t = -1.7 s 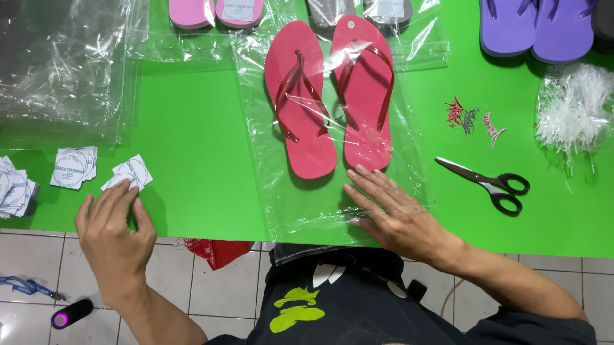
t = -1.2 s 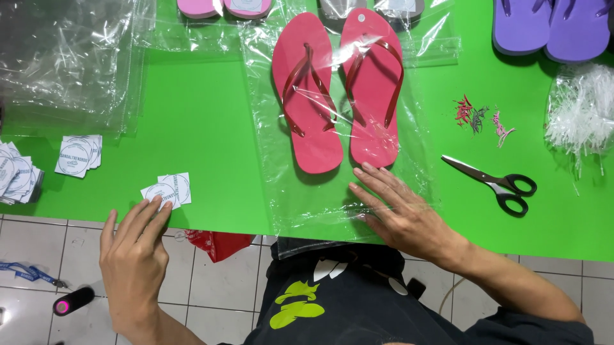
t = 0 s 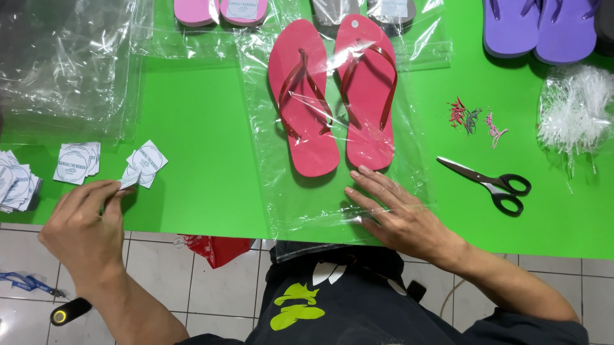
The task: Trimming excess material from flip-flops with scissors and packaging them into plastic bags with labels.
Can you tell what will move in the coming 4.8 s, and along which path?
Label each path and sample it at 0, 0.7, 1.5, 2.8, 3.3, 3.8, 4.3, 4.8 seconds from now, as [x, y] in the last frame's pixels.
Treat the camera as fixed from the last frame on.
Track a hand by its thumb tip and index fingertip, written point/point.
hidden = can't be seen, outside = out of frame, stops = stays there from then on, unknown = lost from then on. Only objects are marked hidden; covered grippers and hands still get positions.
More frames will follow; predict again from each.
white square paper label: [129, 177] [294, 156] [394, 177] [409, 170] [433, 218] [368, 152] [366, 147] [367, 142]
left hand: [120, 183]/[113, 181] [275, 160]/[281, 167] [419, 237]/[414, 234] [463, 318]/[469, 313] [360, 233]/[367, 188] [362, 164]/[356, 170] [359, 168]/[354, 175] [355, 186]/[353, 188]
right hand: [358, 223]/[347, 191] [362, 242]/[357, 235] [408, 181]/[409, 178] [422, 171]/[421, 168] [443, 229]/[449, 228] [378, 173]/[371, 168] [375, 175]/[367, 158] [376, 179]/[363, 152]

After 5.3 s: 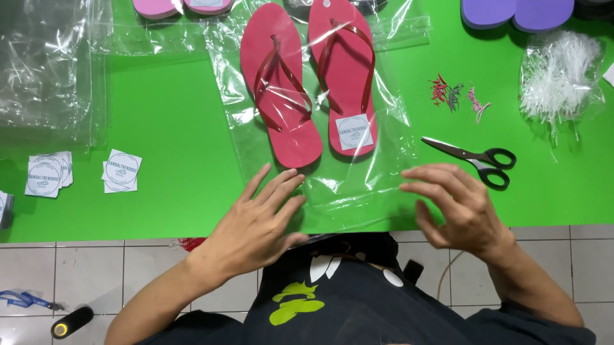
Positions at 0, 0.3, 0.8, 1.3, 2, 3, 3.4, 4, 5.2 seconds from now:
red flip-flops in clear plastic bag: [309, 90] [309, 90] [307, 95] [306, 96] [306, 94] [309, 94] [309, 98] [292, 102] [295, 113]
white square paper label: [354, 131] [354, 131] [354, 131] [354, 131] [354, 131] [354, 131] [354, 131] [318, 150] [327, 158]
gray Daisy flip-flops in clear plastic bag: [365, 3] [365, 3] [365, 3] [365, 3] [365, 3] [365, 3] [365, 3] [365, 3] outside
left hand: [298, 240]/[305, 197] [268, 262]/[280, 209] [251, 225]/[254, 212] [245, 219]/[246, 217] [240, 204]/[242, 199] [246, 192]/[237, 180] [247, 213]/[264, 194] [252, 213]/[270, 191] [213, 102]/[204, 85]
right hand: [413, 200]/[401, 189] [444, 189]/[408, 177] [402, 219]/[396, 197] [414, 210]/[405, 202] [405, 183]/[406, 176] [396, 172]/[409, 165] [401, 184]/[378, 177] [404, 195]/[389, 172] outside

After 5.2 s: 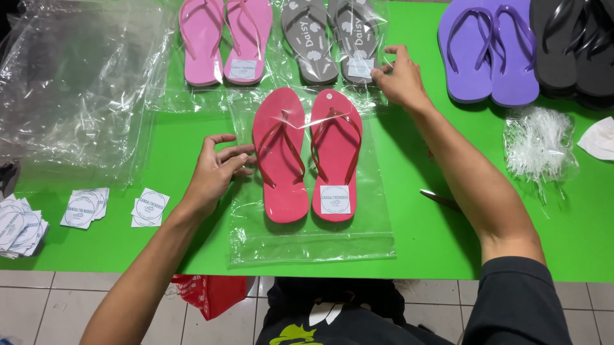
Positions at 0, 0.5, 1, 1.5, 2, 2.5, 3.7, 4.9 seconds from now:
red flip-flops in clear plastic bag: [309, 161] [309, 161] [309, 161] [314, 172] [283, 123] [225, 24] [227, 31] [227, 31]
white square paper label: [335, 199] [335, 199] [335, 199] [335, 213] [303, 170] [240, 56] [246, 62] [246, 62]
gray Daisy flip-flops in clear plastic bag: [332, 38] [343, 43] [354, 42] stops
left hand: [243, 155]/[236, 141] [253, 165]/[257, 130] [246, 163]/[238, 125] [251, 179]/[250, 147] [208, 128]/[205, 93] [159, 10]/outside [244, 142]/[245, 93] [305, 165]/[303, 133]
right hand: [374, 72]/[387, 50] [388, 80]/[383, 57] [388, 92]/[390, 70] [374, 175]/[366, 154] [356, 126]/[348, 112] [287, 19]/[280, 7] [451, 136]/[454, 133] outside

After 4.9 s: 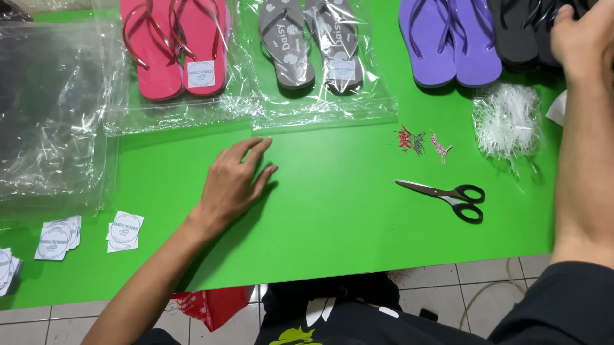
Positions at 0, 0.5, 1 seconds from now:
left hand: [274, 169]/[268, 137] [281, 172]/[273, 145] [279, 171]/[274, 151]
right hand: [567, 1]/outside [449, 14]/[473, 9] unknown

